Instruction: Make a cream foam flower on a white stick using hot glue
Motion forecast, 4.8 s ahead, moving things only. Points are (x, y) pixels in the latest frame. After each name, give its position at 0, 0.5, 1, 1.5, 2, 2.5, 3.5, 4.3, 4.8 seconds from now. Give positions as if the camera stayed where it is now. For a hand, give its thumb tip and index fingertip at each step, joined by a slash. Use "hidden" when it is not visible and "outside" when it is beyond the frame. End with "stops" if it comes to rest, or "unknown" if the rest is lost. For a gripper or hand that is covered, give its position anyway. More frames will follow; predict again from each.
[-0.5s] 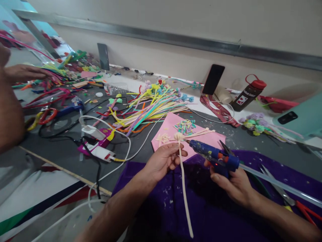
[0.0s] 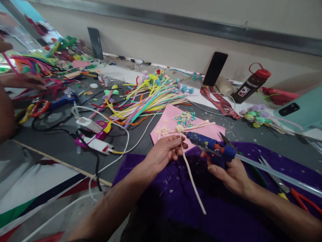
cream flower on a pale stem: (190, 171) (187, 172) (188, 173) (188, 173) (187, 172) (186, 171) (168, 155) (153, 147) (150, 146)
blue hot glue gun: (214, 147) (214, 147) (212, 147) (211, 146) (210, 149) (210, 149) (217, 151) (211, 155) (211, 155)
left hand: (182, 140)/(185, 140) (182, 139)/(184, 138) (183, 140)/(185, 140) (184, 140)/(185, 141) (183, 139)/(184, 141) (183, 139)/(184, 141) (167, 130)/(169, 129) (152, 124)/(155, 123) (150, 125)/(153, 122)
right hand: (209, 167)/(206, 160) (211, 165)/(206, 160) (209, 164)/(207, 161) (207, 163)/(206, 161) (206, 165)/(204, 164) (207, 164)/(205, 163) (225, 162)/(221, 146) (181, 143)/(179, 144) (158, 136)/(158, 134)

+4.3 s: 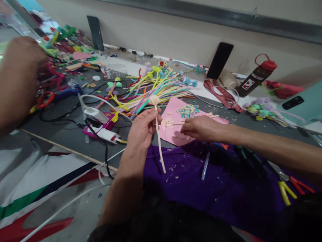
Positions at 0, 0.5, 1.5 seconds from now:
right hand: (186, 133)/(183, 134) (162, 126)/(162, 125) (178, 127)/(177, 127)

